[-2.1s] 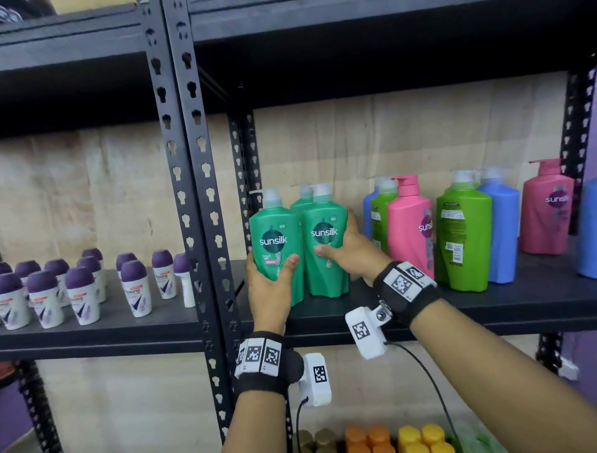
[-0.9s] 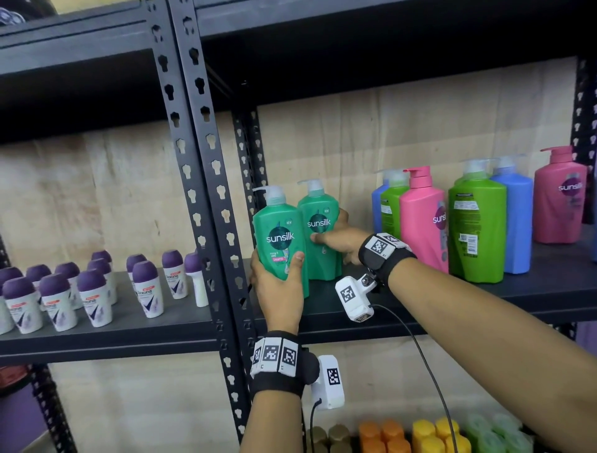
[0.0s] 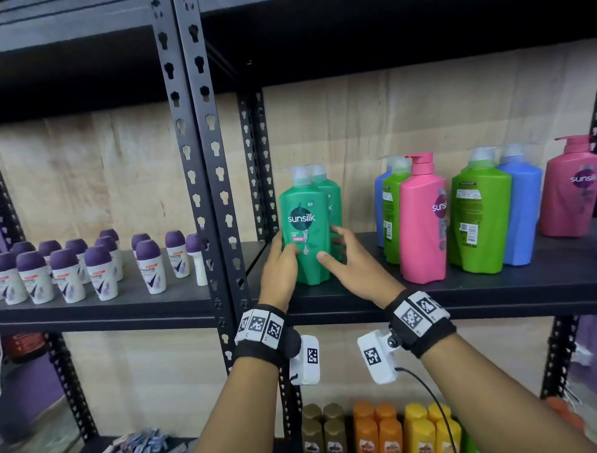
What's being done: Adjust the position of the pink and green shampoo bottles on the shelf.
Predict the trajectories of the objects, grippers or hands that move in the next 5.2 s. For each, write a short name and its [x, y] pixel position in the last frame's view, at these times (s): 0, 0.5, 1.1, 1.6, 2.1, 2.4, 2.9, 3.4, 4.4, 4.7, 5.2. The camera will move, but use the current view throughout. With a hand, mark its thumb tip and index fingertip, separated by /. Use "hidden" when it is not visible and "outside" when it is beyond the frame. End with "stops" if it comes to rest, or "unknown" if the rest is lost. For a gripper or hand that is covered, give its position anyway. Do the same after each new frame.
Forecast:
teal Sunsilk pump bottle: [305, 229] [322, 227] stops
pink Sunsilk pump bottle: [423, 221] [423, 221] [423, 221] [423, 221] [423, 221] [424, 223] [426, 223] [497, 226] outside [582, 204] [573, 202]
lime green pump bottle: [480, 215] [480, 215] [480, 215] [480, 215] [480, 215] [481, 215] [476, 214] [562, 221] outside outside outside
left hand: [298, 248]/[298, 227] [312, 247]/[315, 235] [311, 245]/[315, 244] [312, 251]/[305, 258] [412, 215]/[400, 210] [440, 202]/[401, 176] [455, 211]/[418, 199] [536, 211]/[488, 196] outside/[583, 178] outside/[566, 175] outside/[549, 176]
right hand: [317, 254]/[328, 226] [325, 258]/[338, 226] [327, 256]/[341, 220] [332, 260]/[345, 246] [457, 210]/[459, 221] [490, 200]/[515, 176] [462, 218]/[497, 197] [553, 219]/[579, 195] outside outside outside

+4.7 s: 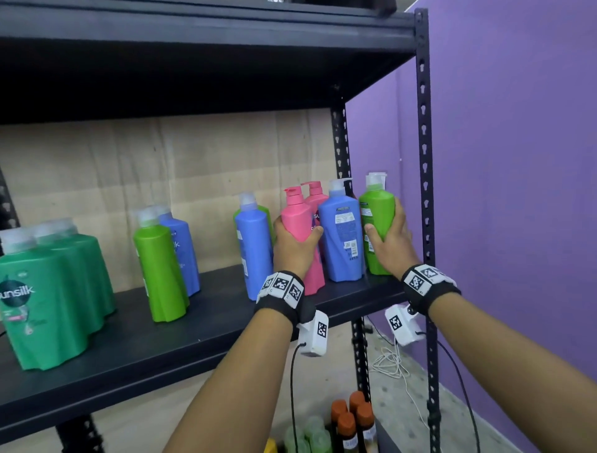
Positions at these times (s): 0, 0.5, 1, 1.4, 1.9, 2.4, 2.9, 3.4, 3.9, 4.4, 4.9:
blue Sunsilk pump bottle: [254, 249] [254, 249] [254, 249] [256, 247] [267, 252] [264, 254] [185, 261] [127, 294] [118, 289] stops
blue Sunsilk pump bottle: [340, 234] [340, 234] [340, 234] [342, 233] [345, 236] [345, 238] [262, 251] [210, 266] [204, 259] [200, 263] [197, 262]
left hand: [320, 227]/[292, 217] [318, 226]/[286, 217] [284, 231]/[285, 231] [270, 223]/[240, 209] [286, 231]/[248, 213] [282, 233]/[252, 213] [210, 237]/[169, 209] [155, 260]/[104, 238] [143, 261]/[89, 239] [143, 263]/[81, 238] [140, 263]/[81, 240]
right hand: [368, 227]/[395, 199] [366, 226]/[391, 202] [367, 219]/[368, 216] [338, 217]/[353, 190] [330, 232]/[353, 201] [329, 232]/[356, 198] [244, 233]/[272, 198] [192, 249]/[214, 222] [189, 247]/[210, 221] [181, 226]/[191, 227] [140, 243]/[165, 230]

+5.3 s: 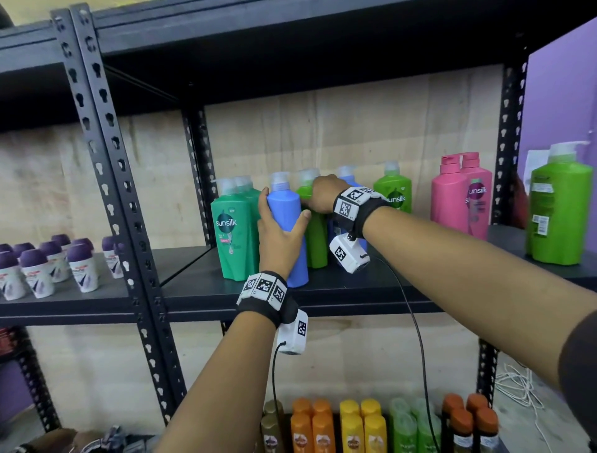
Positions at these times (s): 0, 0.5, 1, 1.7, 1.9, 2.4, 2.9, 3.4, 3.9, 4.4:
lime green pump bottle: [314, 224] [317, 225] [359, 225] [407, 220] [408, 218] [406, 219] [406, 209] stops
blue Sunsilk pump bottle: [286, 233] [286, 232] [286, 232] [297, 230] stops
blue Sunsilk pump bottle: [349, 191] [349, 191] [349, 191] [349, 191] [349, 191] [349, 191] [350, 220] [349, 222] [345, 224] [343, 225]
left hand: [307, 211]/[268, 190] [304, 209]/[268, 191] [305, 210]/[267, 191] [316, 214]/[274, 195] [319, 230]/[275, 207] [321, 231]/[281, 217] [308, 222]/[288, 221] [318, 232]/[287, 223] [312, 239]/[284, 231] [312, 240]/[288, 231]
right hand: [298, 201]/[316, 202] [306, 194]/[320, 190] [355, 193]/[365, 178] [393, 200]/[419, 176] [397, 202]/[421, 176] [405, 206]/[412, 188] [356, 231]/[361, 221] [337, 221]/[360, 208] [329, 237]/[359, 218] [344, 224]/[357, 216]

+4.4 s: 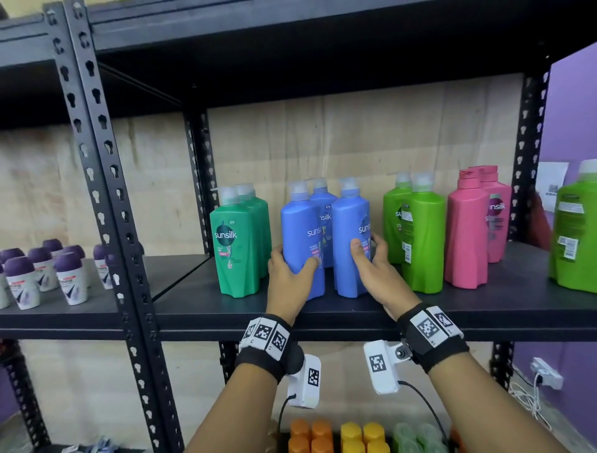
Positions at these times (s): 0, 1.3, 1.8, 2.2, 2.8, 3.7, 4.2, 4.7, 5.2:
blue Sunsilk pump bottle: [352, 241] [351, 244] [352, 244] [350, 244] [352, 243] [331, 234] stops
right hand: [353, 240]/[366, 231] [353, 229]/[371, 215] [335, 174]/[336, 185] [335, 174]/[336, 182] [331, 184]/[343, 177] [317, 231]/[333, 207] [305, 225]/[323, 218] [308, 226]/[316, 220] [312, 228]/[334, 214]

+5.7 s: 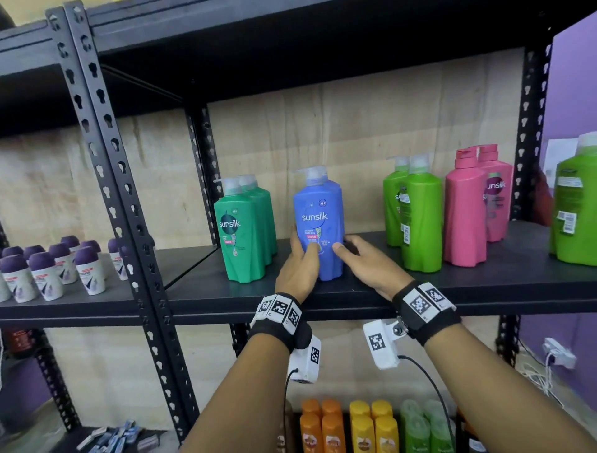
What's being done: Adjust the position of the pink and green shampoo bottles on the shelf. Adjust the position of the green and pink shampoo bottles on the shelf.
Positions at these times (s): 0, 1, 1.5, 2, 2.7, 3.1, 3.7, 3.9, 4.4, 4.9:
pink Sunsilk pump bottle: [465, 211] [465, 211] [465, 211] [465, 211] [467, 203] [474, 205] [487, 209] [513, 211] [545, 204] [549, 204]
lime green pump bottle: [576, 204] [576, 204] [576, 204] [576, 204] [596, 203] [596, 203] outside outside outside outside
left hand: [318, 243]/[304, 221] [319, 249]/[310, 238] [335, 268]/[331, 275] [474, 235]/[459, 248] [499, 178]/[455, 150] [493, 188]/[443, 165] [517, 194]/[474, 184] [541, 191]/[498, 185] [585, 187]/[519, 178] [570, 193]/[530, 186]
right hand: [331, 244]/[334, 238] [337, 259]/[342, 247] [361, 273]/[362, 270] [507, 252]/[510, 261] [578, 181]/outside [565, 191]/outside [577, 187]/outside outside outside outside

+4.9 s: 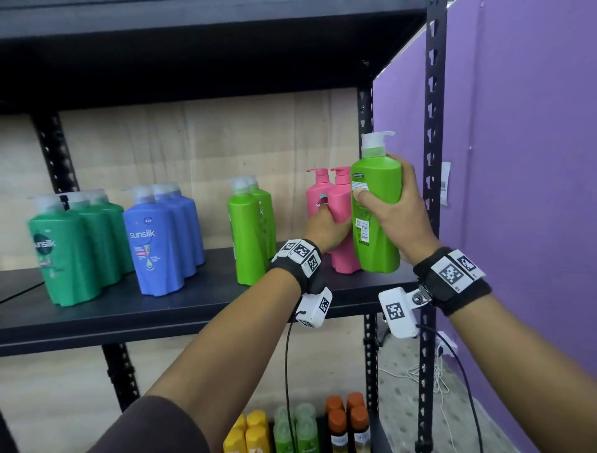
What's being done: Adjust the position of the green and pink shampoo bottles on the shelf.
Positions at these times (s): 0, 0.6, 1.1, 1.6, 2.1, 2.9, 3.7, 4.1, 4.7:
lime green pump bottle: [377, 207] [317, 221] [295, 238] [277, 236] [274, 235] [282, 234] stops
left hand: [356, 214]/[339, 207] [265, 217]/[252, 218] [263, 240]/[235, 224] [232, 247]/[233, 245] [239, 262]/[226, 251] [232, 262]/[217, 243] [234, 251]/[213, 229] [213, 173]/[220, 176] [207, 178]/[216, 188]
right hand: [356, 193]/[383, 158] [296, 204]/[321, 174] [271, 222]/[301, 191] [274, 206]/[290, 191] [260, 230]/[284, 217] [253, 247]/[290, 227] [264, 235]/[285, 231] stops

